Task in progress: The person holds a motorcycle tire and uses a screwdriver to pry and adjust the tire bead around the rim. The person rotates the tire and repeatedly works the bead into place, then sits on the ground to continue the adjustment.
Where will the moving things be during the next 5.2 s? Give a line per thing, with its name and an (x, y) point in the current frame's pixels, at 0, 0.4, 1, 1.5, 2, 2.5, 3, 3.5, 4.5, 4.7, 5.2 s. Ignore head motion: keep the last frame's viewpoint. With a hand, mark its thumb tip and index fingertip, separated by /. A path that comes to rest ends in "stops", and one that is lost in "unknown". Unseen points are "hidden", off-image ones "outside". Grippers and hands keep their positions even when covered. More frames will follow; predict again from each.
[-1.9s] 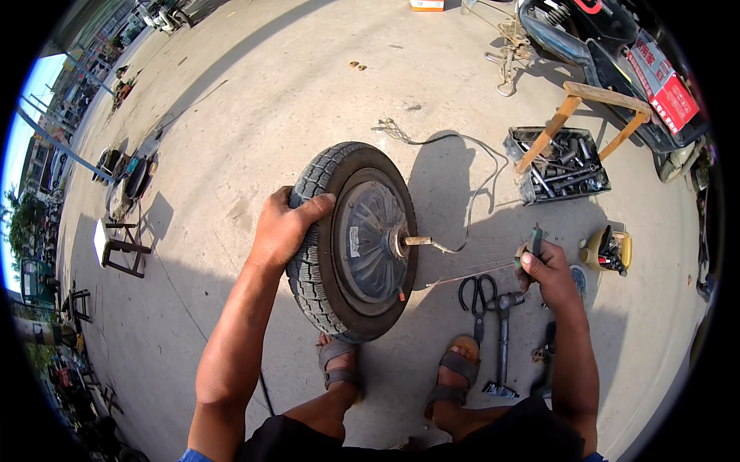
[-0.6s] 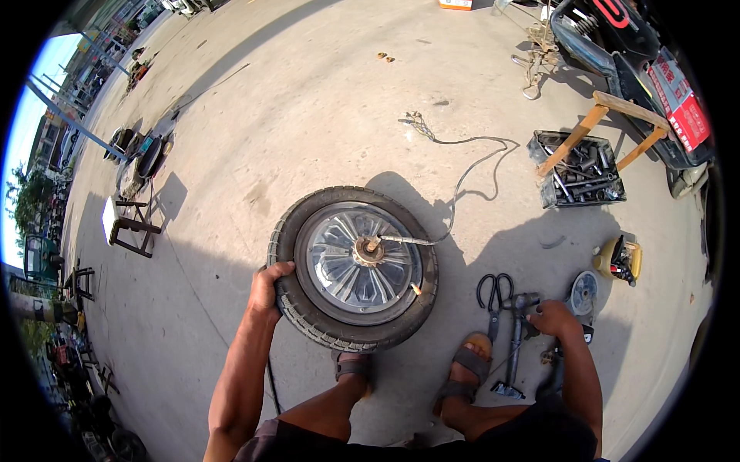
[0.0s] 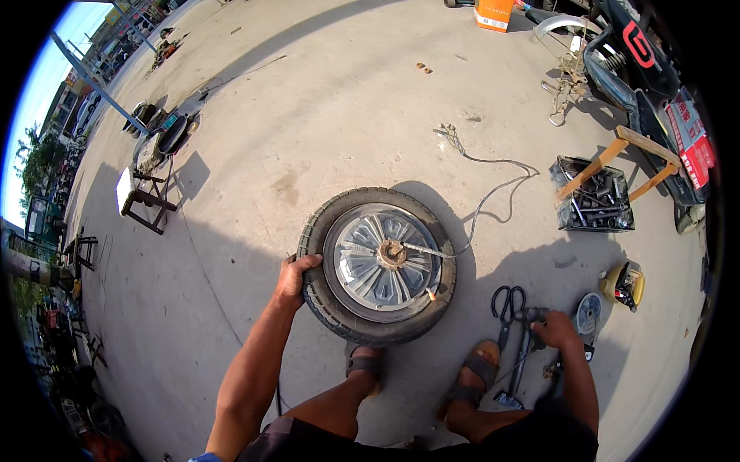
left hand: (316, 258)/(321, 255) (297, 261)/(316, 264) unknown
right hand: (532, 328)/(543, 325) (535, 333)/(547, 331) (538, 334)/(547, 327) (523, 335)/(535, 314) (525, 316)/(527, 303) (528, 317)/(529, 312) (538, 320)/(537, 303) (542, 318)/(538, 299) (550, 307)/(551, 289) (533, 309)/(537, 291) (478, 308)/(482, 272)

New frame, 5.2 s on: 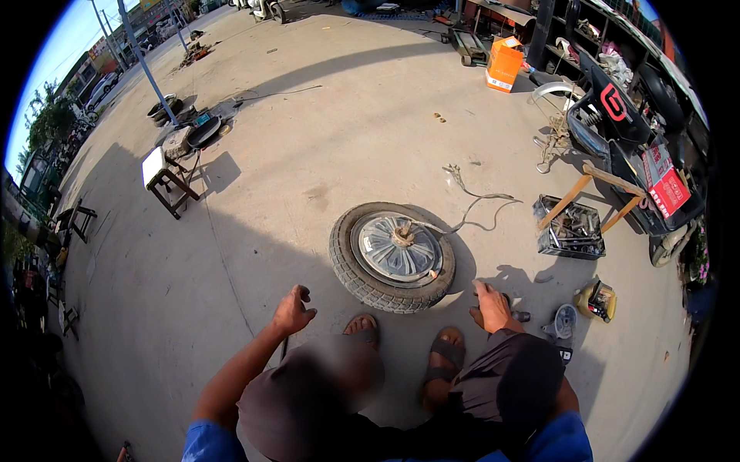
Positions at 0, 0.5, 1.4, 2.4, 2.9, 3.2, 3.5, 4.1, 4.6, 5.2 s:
motorcycle wheel with black tire, silver hub motor and cable: (393, 254) (395, 246) (420, 183) (434, 227) (432, 229) (432, 234) (435, 227) (431, 231) stops
left hand: (315, 314)/(306, 293) (343, 262)/(337, 228) (375, 189)/(359, 180) (384, 203)/(376, 229) (384, 206)/(376, 233) (385, 212)/(376, 237) (385, 202)/(378, 230) (384, 209)/(377, 234) stops
right hand: (471, 312)/(475, 282) (448, 288)/(449, 267) (470, 214)/(471, 210) (484, 222)/(484, 240) (482, 222)/(480, 238) (479, 225)/(480, 240) (488, 222)/(484, 239) (481, 222)/(480, 236) stops

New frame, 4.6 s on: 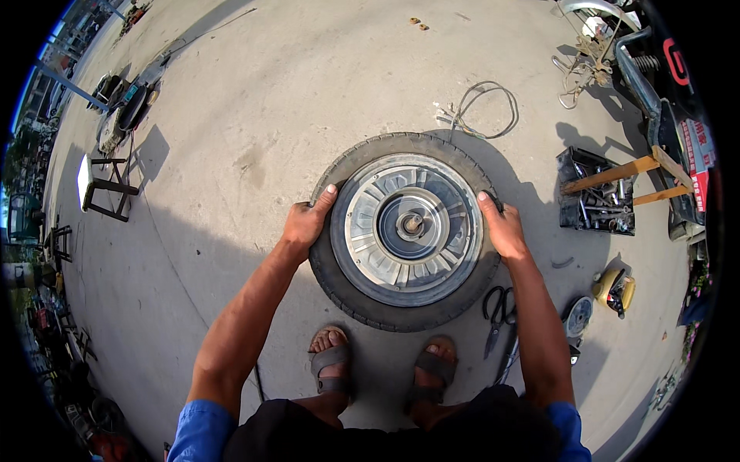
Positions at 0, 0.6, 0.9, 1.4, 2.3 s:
left hand: (333, 186)/(332, 215) (332, 187)/(330, 214) (334, 179)/(332, 211) (339, 167)/(334, 197) (337, 188)/(331, 216)
right hand: (480, 196)/(479, 211) (480, 191)/(479, 206) (478, 183)/(479, 199) (479, 175)/(499, 190) (486, 199)/(485, 215)

